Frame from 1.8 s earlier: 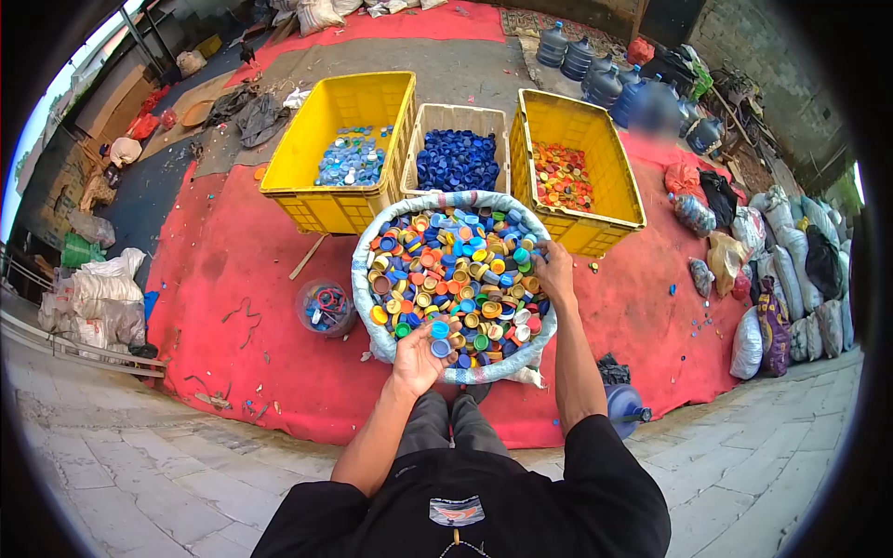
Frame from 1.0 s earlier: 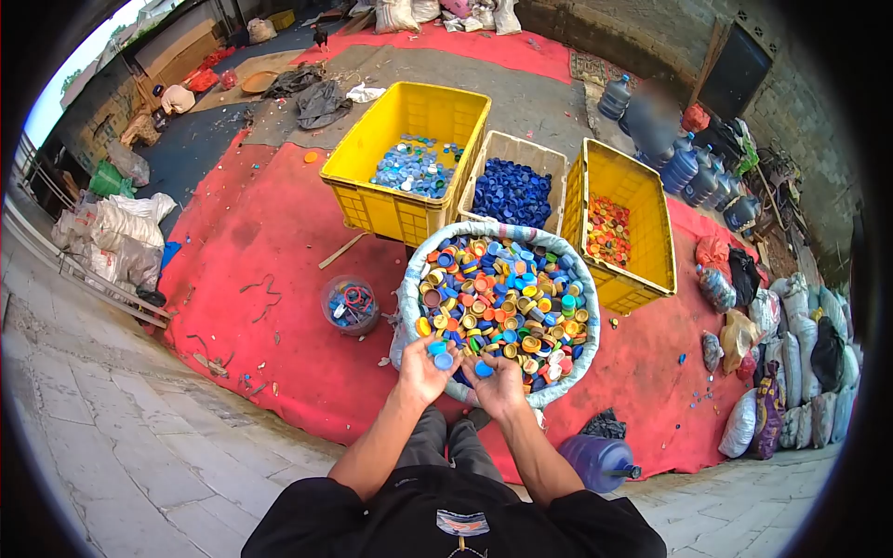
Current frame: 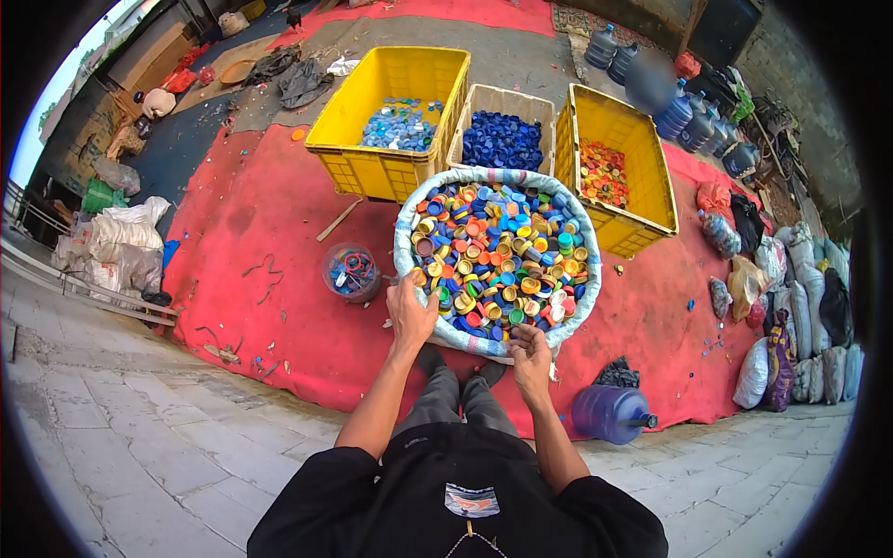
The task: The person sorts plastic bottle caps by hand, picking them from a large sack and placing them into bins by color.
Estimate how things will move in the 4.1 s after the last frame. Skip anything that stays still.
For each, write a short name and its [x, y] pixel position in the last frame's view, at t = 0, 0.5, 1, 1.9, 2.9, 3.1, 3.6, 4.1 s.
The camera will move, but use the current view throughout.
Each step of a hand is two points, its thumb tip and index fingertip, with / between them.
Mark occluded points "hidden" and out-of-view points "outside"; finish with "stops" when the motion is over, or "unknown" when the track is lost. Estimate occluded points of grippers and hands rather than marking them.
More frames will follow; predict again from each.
gold bottle caps: hidden [425, 246] [399, 288] hidden [454, 292] [431, 288] [431, 245] [455, 236]
gold bottle caps: hidden hidden hidden hidden hidden hidden [488, 287] [494, 260]
left hand: [436, 294]/[417, 272] [444, 273]/[430, 252] [391, 270]/[399, 271] [449, 312]/[451, 287] [459, 300]/[457, 284] [453, 293]/[448, 273] [424, 242]/[426, 238] [449, 226]/[454, 220]
right hand: [516, 347]/[518, 327] [504, 347]/[503, 329] [480, 324]/[482, 307] [509, 289]/[511, 274] [493, 319]/[495, 311] [481, 317]/[489, 305] [464, 312]/[478, 297] [490, 269]/[498, 262]

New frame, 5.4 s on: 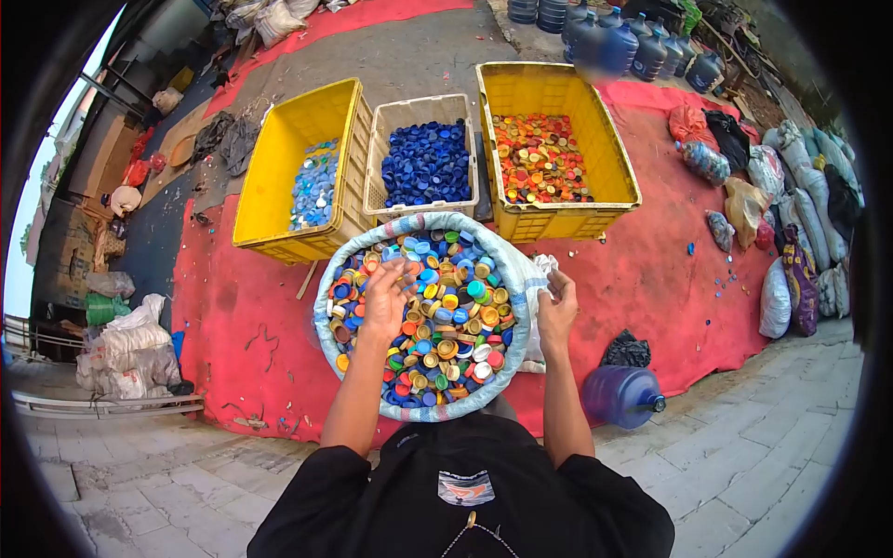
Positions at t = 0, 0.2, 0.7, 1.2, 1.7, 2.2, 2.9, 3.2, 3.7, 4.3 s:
dark blue bottle caps: hidden hidden hidden hidden hidden hidden hidden [367, 317] [364, 349] hidden
left hand: [397, 266]/[403, 261] [391, 327]/[390, 322] [413, 354]/[411, 350] [390, 353]/[389, 349] [389, 345]/[389, 338] [390, 320]/[377, 306] [405, 302]/[389, 288] [353, 309]/[373, 309] [364, 329]/[367, 328] [395, 319]/[397, 296]
right hand: [543, 292]/[554, 272] [497, 323]/[502, 305] [461, 323]/[463, 305] [464, 351]/[461, 332] [465, 350]/[451, 331] [471, 344]/[461, 331] [464, 332]/[466, 330] [467, 287]/[478, 260] [459, 279]/[465, 251] [494, 330]/[472, 317]

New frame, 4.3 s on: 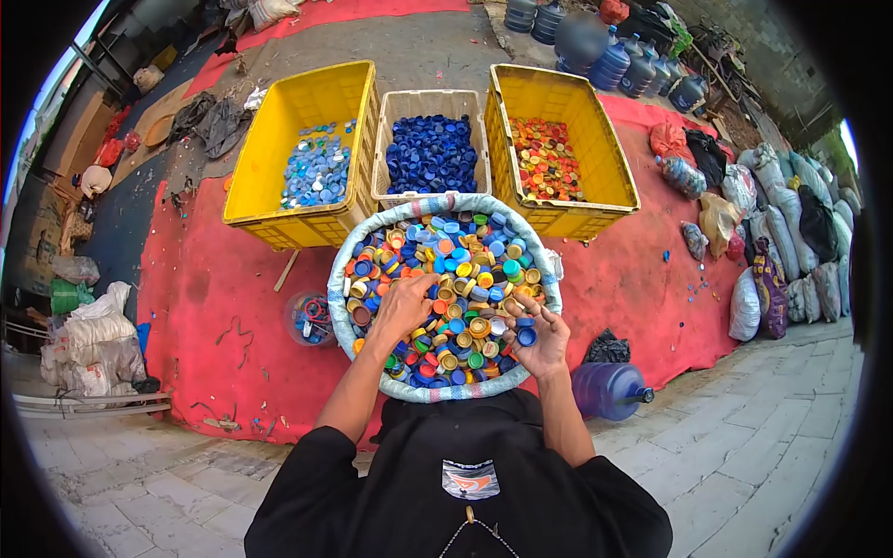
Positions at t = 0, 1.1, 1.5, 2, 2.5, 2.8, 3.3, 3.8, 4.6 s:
dark blue bottle caps: [526, 336] [514, 335] [518, 306] [498, 295] [497, 292] [504, 291] [507, 318] [479, 307] hidden
dark blue bottle caps: hidden hidden [406, 296] [403, 317] [410, 318] [417, 317] [432, 314] [438, 309] hidden
left hand: [432, 300]/[436, 275] [420, 297]/[421, 280] [395, 291]/[407, 278] [402, 296]/[413, 292] [412, 300]/[429, 292] [411, 298]/[422, 294] [418, 293]/[441, 293] [428, 292]/[442, 283] [371, 188]/[387, 181]
right hand: [547, 307]/[520, 295] [512, 311]/[504, 298] [499, 305]/[510, 287] [495, 303]/[500, 284] [496, 297]/[500, 285] [503, 288]/[506, 282] [517, 296]/[500, 284] [498, 321]/[475, 287] [536, 219]/[529, 187]

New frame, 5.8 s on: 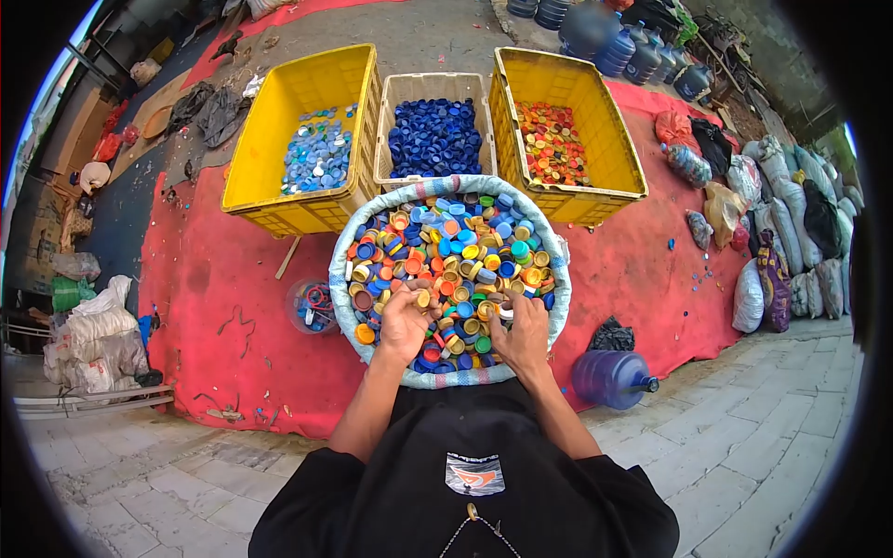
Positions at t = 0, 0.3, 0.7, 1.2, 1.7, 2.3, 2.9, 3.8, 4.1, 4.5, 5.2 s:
gold bottle caps: [420, 297] [400, 317] [400, 326] hidden hidden [406, 311] [404, 316] [483, 303] [528, 299] [597, 288] hidden
gold bottle caps: hidden hidden hidden [526, 311] [519, 328] hidden hidden [528, 343] [565, 332] [624, 315] hidden
left hand: [419, 291]/[426, 285] [388, 295]/[395, 303] [402, 299]/[403, 302] [445, 276]/[438, 261] [448, 274]/[444, 263] [394, 298]/[408, 288] [392, 303]/[409, 293] [478, 314]/[495, 286] [525, 313]/[540, 285] [595, 301]/[603, 274] [609, 162]/[602, 161]
right hand: [495, 315]/[506, 290] [478, 312]/[496, 289] [485, 312]/[492, 291] [539, 302]/[532, 283] [531, 304]/[523, 304] [457, 263]/[448, 235] [456, 259]/[442, 221] [527, 357]/[535, 317] [563, 349]/[568, 313] [620, 327]/[625, 300] [641, 189]/[644, 182]

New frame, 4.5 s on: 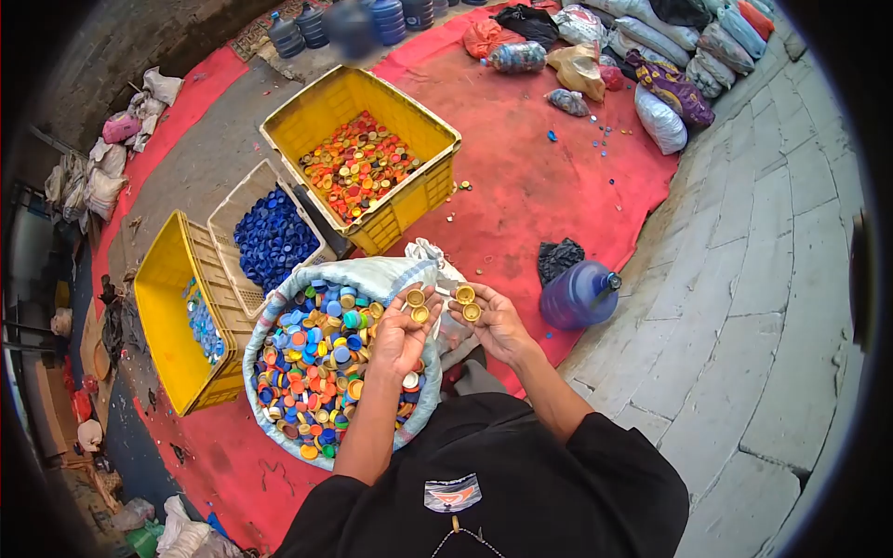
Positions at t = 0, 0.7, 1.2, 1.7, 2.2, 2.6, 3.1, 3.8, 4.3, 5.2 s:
red bottle caps: hidden hidden hidden hidden hidden hidden [353, 399] hidden hidden [368, 431]
left hand: [420, 322]/[419, 286] [345, 187]/[352, 181] [269, 342]/[278, 337] [271, 426]/[284, 434] [280, 437]/[282, 434] [293, 446]/[294, 444] [323, 423]/[303, 409] [293, 414]/[288, 404] [291, 472]/[294, 473] [310, 436]/[301, 426]
right hand: [470, 319]/[462, 287] [402, 172]/[412, 154] [454, 305]/[450, 286] [383, 368]/[377, 357] [331, 404]/[312, 390] [328, 399]/[312, 389] [348, 393]/[342, 380] [360, 423]/[364, 413] [347, 439]/[339, 430] [367, 418]/[364, 420]

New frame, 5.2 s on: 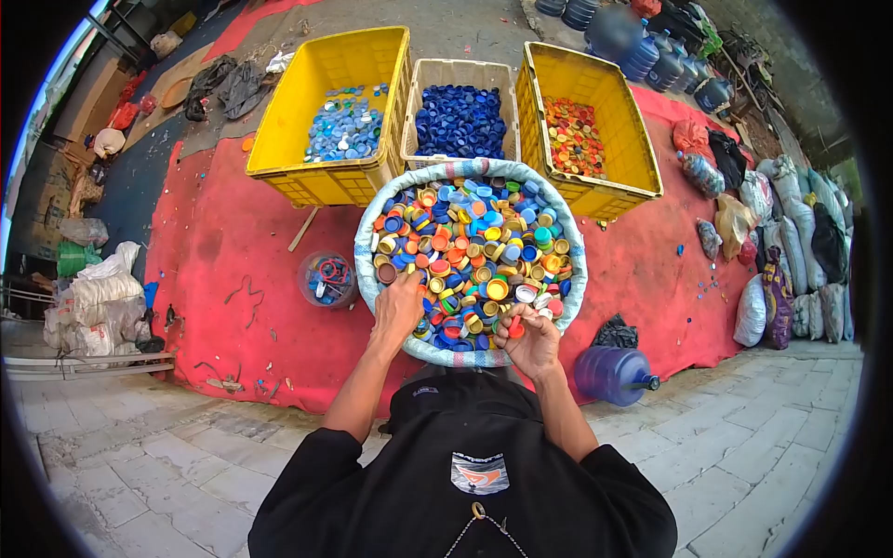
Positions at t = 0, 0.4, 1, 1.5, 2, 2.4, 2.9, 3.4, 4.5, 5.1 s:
red bottle caps: [516, 328] [513, 325] [509, 322] [505, 319] [518, 328] [513, 326] [505, 325] [482, 305] [467, 308] [509, 290]
red-orange bottle caps: hidden [410, 285] [389, 325] hidden hidden hidden [434, 280] [441, 307] [400, 293] [457, 283]
left hand: [418, 291]/[418, 276] [417, 286]/[419, 278] [388, 315]/[391, 302] [435, 275]/[430, 272] [438, 271]/[446, 248] [444, 273]/[441, 258] [437, 263]/[446, 264] [445, 276]/[454, 281] [395, 280]/[415, 271] [452, 299]/[462, 262]
right hand: [531, 317]/[520, 316] [466, 336]/[474, 328] [449, 339]/[456, 333] [513, 305]/[504, 302] [523, 317]/[516, 311] [516, 317]/[509, 310] [503, 308]/[500, 307] [458, 297]/[466, 296] [475, 292]/[460, 280] [512, 312]/[504, 266]

